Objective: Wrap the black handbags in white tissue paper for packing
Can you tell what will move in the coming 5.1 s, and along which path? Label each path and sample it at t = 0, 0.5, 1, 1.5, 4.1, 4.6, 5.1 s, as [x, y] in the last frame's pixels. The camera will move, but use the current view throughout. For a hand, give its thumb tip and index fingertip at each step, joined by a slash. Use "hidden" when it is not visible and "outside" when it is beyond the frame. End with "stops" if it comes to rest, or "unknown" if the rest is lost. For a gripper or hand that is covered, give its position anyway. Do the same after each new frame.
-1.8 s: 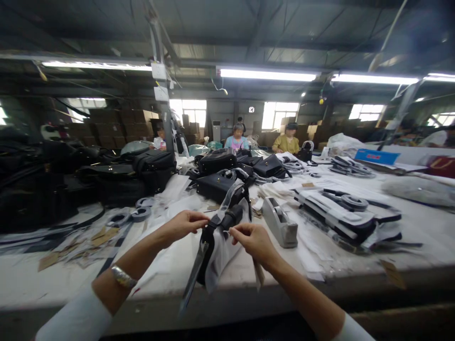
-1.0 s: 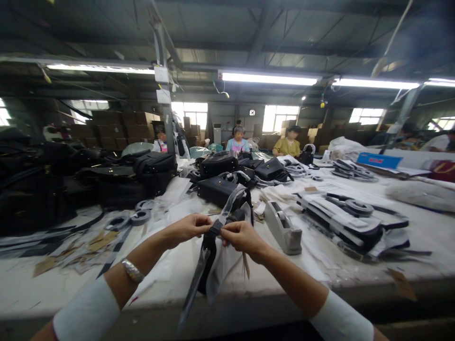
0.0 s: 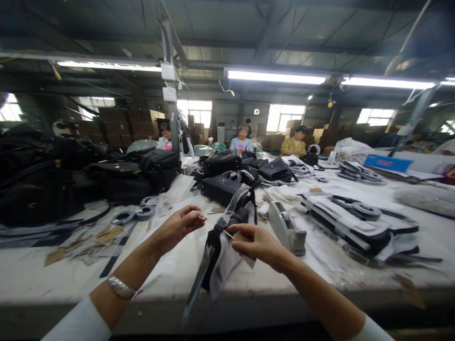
black handbag wrapped in white tissue: [224, 249] [225, 252] [225, 252] [225, 252] [228, 237] [229, 228] [296, 194]
brown hang tag with string: [247, 259] [236, 220] [219, 221] [224, 221] hidden hidden [257, 171]
left hand: [202, 213]/[200, 212] [212, 216]/[212, 200] [221, 216]/[219, 192] [223, 224]/[234, 200] unknown
right hand: [230, 244]/[227, 231] [238, 222]/[241, 216] [224, 216]/[224, 188] [224, 222]/[220, 191] [263, 221]/[262, 211] [248, 208]/[249, 209] [365, 179]/[356, 193]

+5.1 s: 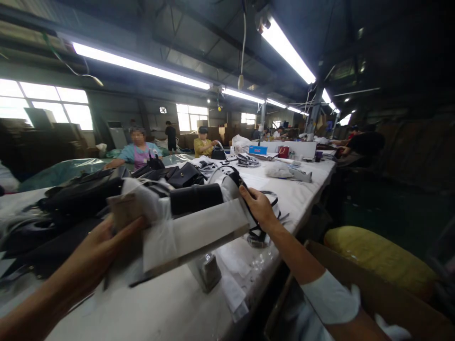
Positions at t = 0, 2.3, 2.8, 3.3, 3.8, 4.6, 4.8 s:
black handbag wrapped in white tissue: [188, 225] [234, 201] stops
black handbag with gold clasp: [50, 248] [78, 253] [5, 257] outside outside outside outside
left hand: [199, 199]/[196, 194] [47, 253]/[48, 254] outside outside outside outside outside
right hand: [241, 188]/[240, 199] [123, 232]/[125, 234] [105, 214]/[111, 213] [152, 314]/[151, 326] outside/[100, 339] outside outside

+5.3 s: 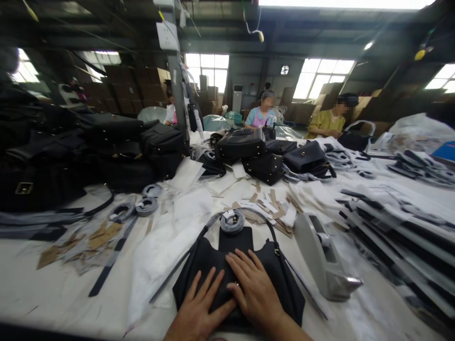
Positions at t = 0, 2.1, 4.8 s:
left hand: [228, 339]/[235, 296] [230, 312]/[238, 298] unknown
right hand: [231, 283]/[224, 258] [231, 212]/[225, 212] [194, 172]/[197, 172]

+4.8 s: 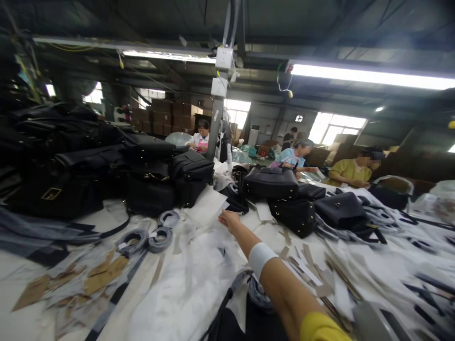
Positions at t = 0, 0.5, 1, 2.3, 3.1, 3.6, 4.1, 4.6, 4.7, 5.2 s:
white tissue paper sheet: [210, 206] [238, 191] [280, 328] outside outside outside outside outside outside outside
right hand: [219, 207]/[221, 207] [246, 183]/[247, 184] [277, 329]/[273, 320] outside outside outside outside outside outside outside

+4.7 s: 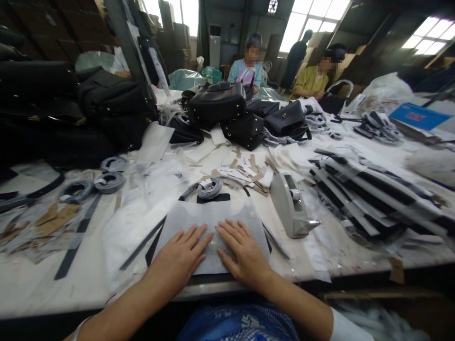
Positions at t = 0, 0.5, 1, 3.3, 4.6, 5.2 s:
black handbag with gold clasp: [212, 241] [212, 241] [212, 241] [213, 205] [212, 215] [212, 213]
white tissue paper sheet: [212, 234] [212, 235] [212, 235] [213, 216] [213, 229] [213, 229]
left hand: [202, 251]/[213, 236] [200, 256]/[212, 245] [201, 255]/[213, 249] unknown
right hand: [222, 251]/[215, 232] [221, 255]/[213, 245] [219, 257]/[211, 248] [222, 209]/[218, 205] [225, 215]/[224, 215] [227, 214]/[225, 213]

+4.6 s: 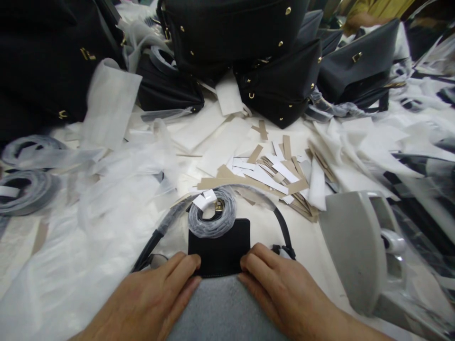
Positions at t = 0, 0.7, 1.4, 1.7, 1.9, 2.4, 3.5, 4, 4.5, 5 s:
black handbag with gold clasp: [219, 298] [220, 303] [221, 302] [219, 315] [219, 338] [220, 326] outside outside outside outside
white tissue paper sheet: [219, 311] [219, 319] [221, 310] [220, 318] [228, 325] [239, 324] outside outside stops
left hand: [197, 283]/[201, 268] [188, 298]/[197, 272] unknown
right hand: [243, 276]/[241, 274] [250, 287]/[245, 281] [235, 299]/[227, 292] [245, 300]/[227, 296] [251, 286]/[230, 285] [230, 247]/[232, 227] [258, 338]/[225, 321] outside/[213, 332] [246, 333]/[216, 322] outside

